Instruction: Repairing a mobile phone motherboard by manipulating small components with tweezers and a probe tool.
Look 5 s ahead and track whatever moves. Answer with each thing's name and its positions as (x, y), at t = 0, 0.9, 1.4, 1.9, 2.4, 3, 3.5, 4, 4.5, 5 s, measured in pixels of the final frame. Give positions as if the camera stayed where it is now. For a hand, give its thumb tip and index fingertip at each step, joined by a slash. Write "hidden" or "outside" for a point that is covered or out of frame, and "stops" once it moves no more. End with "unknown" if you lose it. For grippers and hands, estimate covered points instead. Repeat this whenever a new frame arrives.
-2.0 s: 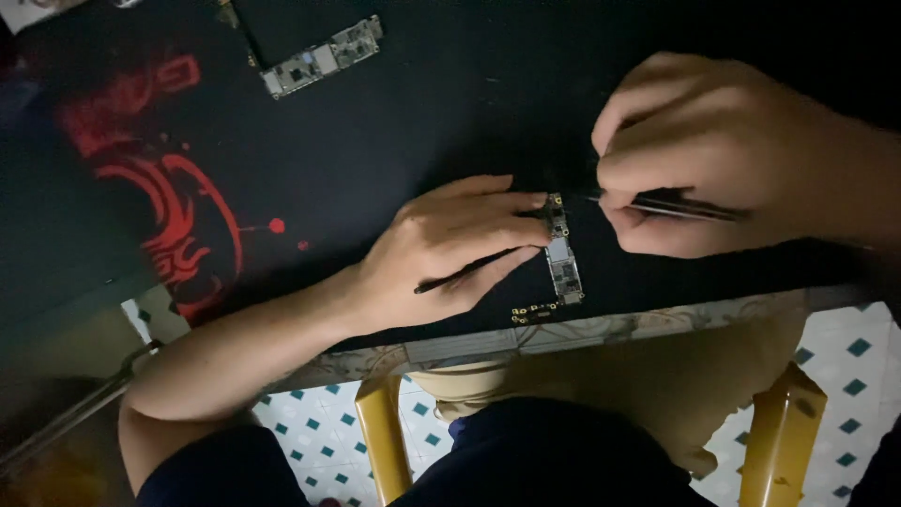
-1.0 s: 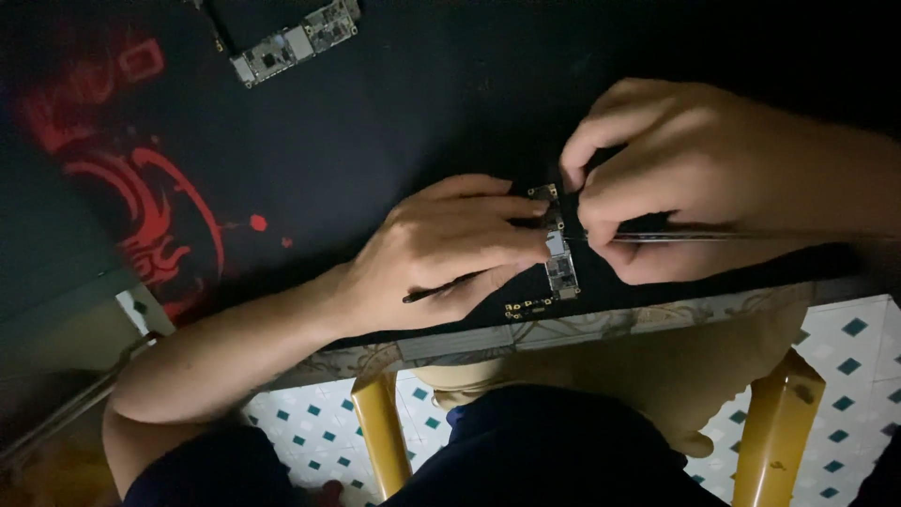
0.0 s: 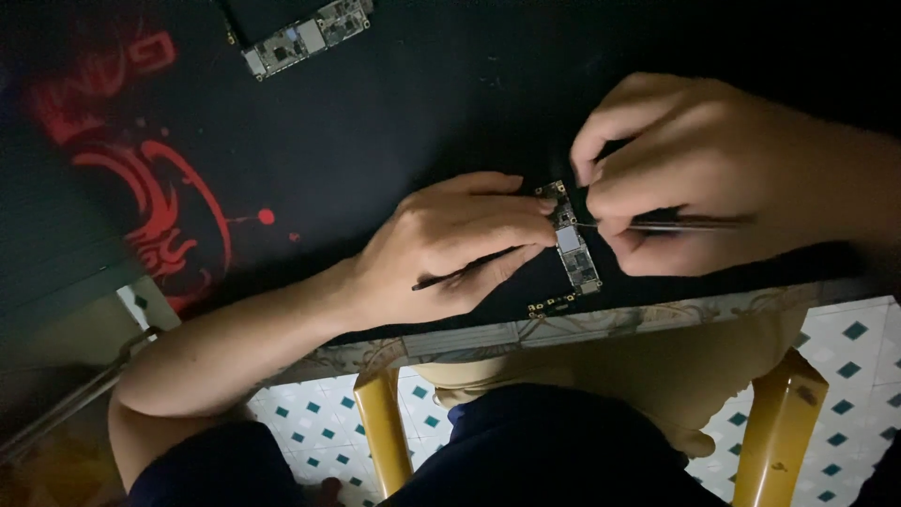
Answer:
narrow L-shaped phone motherboard: (569, 239) (568, 241) (567, 240) (567, 240) (567, 239) (568, 238) (568, 237) (559, 227) (553, 224) (558, 188)
silver perforated tweezers: (679, 225) (679, 214) (682, 213) (697, 203) (685, 249) (694, 223) (698, 212) (692, 194) (601, 222) (658, 120)
thin black probe tool: (465, 269) (462, 265) (462, 263) (463, 265) (469, 280) (468, 278) (468, 277) (453, 262) (449, 295) (436, 273)
left hand: (540, 252)/(555, 237) (537, 250)/(551, 239) (542, 245)/(546, 238) (537, 249)/(547, 242) (549, 261)/(559, 256) (551, 258)/(557, 257) (549, 259)/(564, 247) (545, 242)/(550, 231) (525, 228)/(539, 219) (512, 226)/(532, 219)
right hand: (606, 239)/(655, 248) (586, 238)/(608, 247) (586, 234)/(613, 248) (611, 231)/(630, 236) (590, 257)/(627, 263) (605, 241)/(647, 248) (611, 237)/(629, 242) (607, 216)/(580, 195) (548, 256)/(572, 217) (606, 146)/(563, 105)

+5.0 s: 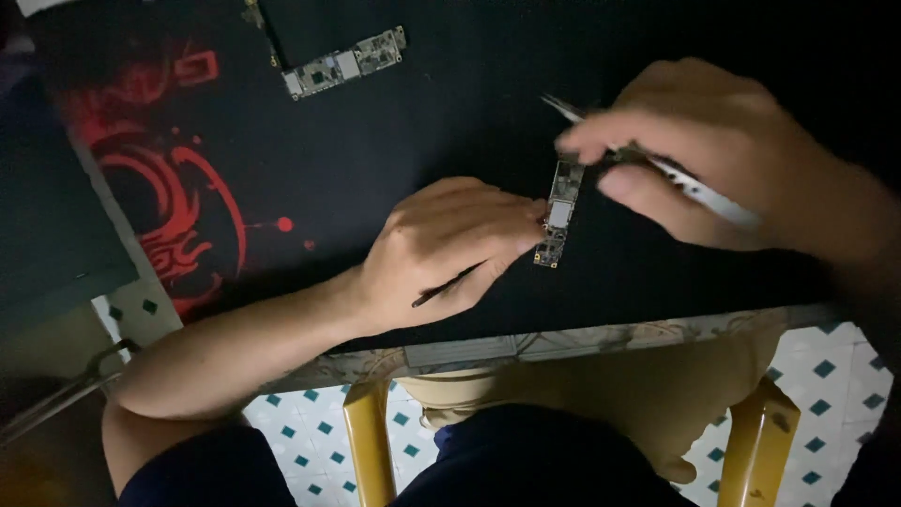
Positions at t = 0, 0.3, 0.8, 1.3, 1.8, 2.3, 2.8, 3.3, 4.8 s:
silver perforated tweezers: (650, 159) (684, 166) (698, 170) (704, 159) (668, 150) (654, 126) (677, 103) (739, 91) (654, 127)
thin black probe tool: (453, 282) (460, 288) (467, 287) (465, 286) (430, 240) (493, 275) (517, 285) (473, 330) (446, 204)
left hand: (523, 243)/(542, 237) (521, 251)/(548, 247) (521, 252)/(556, 246) (527, 243)/(556, 241) (485, 195)/(518, 185) (544, 233)/(529, 221) (505, 238)/(526, 254) (505, 343)/(526, 233) (530, 176)/(548, 145)
right hand: (606, 179)/(570, 141) (625, 204)/(630, 185) (634, 214)/(653, 203) (632, 200)/(651, 192) (584, 177)/(589, 161) (578, 154)/(588, 144) (630, 88)/(625, 65) (648, 66)/(631, 64) (591, 183)/(574, 128)

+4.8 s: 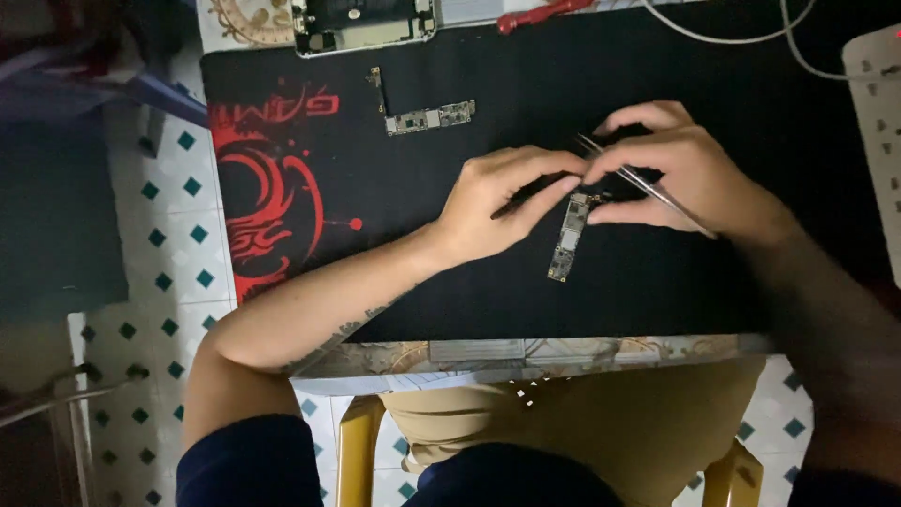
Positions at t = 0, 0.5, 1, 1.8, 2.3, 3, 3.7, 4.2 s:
narrow L-shaped phone motherboard: (569, 239) (611, 243) (608, 222) (620, 222) stops
silver perforated tweezers: (643, 184) (651, 198) (637, 144) (638, 153) (634, 154) (633, 155) (685, 156) (694, 184)
thin black probe tool: (515, 201) (524, 190) (538, 215) (555, 230) (551, 216) (551, 215) (544, 211) (538, 203)
left hand: (573, 187)/(586, 170) (573, 168)/(590, 158) (589, 215)/(607, 199) (598, 226)/(605, 230) (595, 216)/(604, 207) (598, 216)/(606, 210) (589, 211)/(601, 201) (584, 199)/(586, 208)
right hand: (599, 221)/(591, 179) (596, 196)/(588, 197) (579, 159)/(588, 123) (597, 145)/(593, 125) (599, 157)/(591, 127) (599, 157)/(592, 127) (648, 133)/(620, 108) (608, 199)/(632, 189)

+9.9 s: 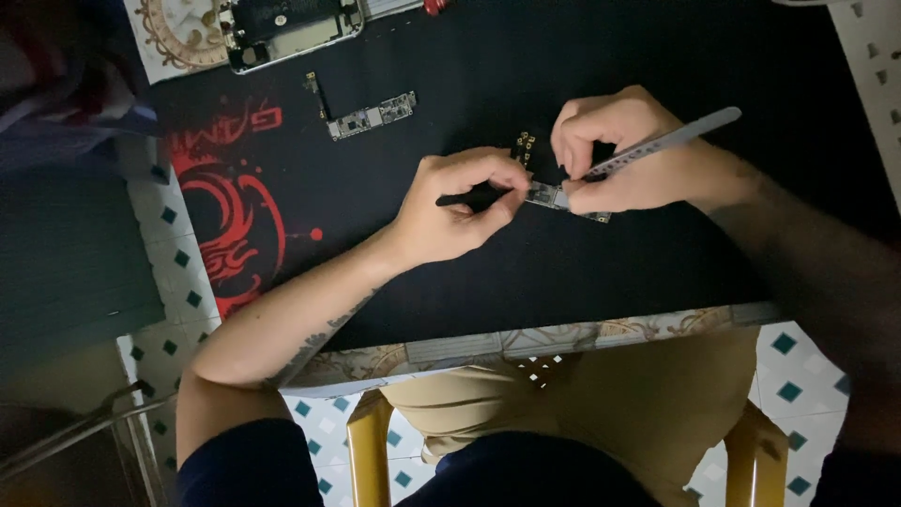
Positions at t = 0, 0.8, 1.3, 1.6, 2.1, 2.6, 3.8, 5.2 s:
left hand: (521, 189)/(525, 195) (528, 193)/(532, 193) (528, 190)/(532, 196) (536, 203)/(540, 193) stops

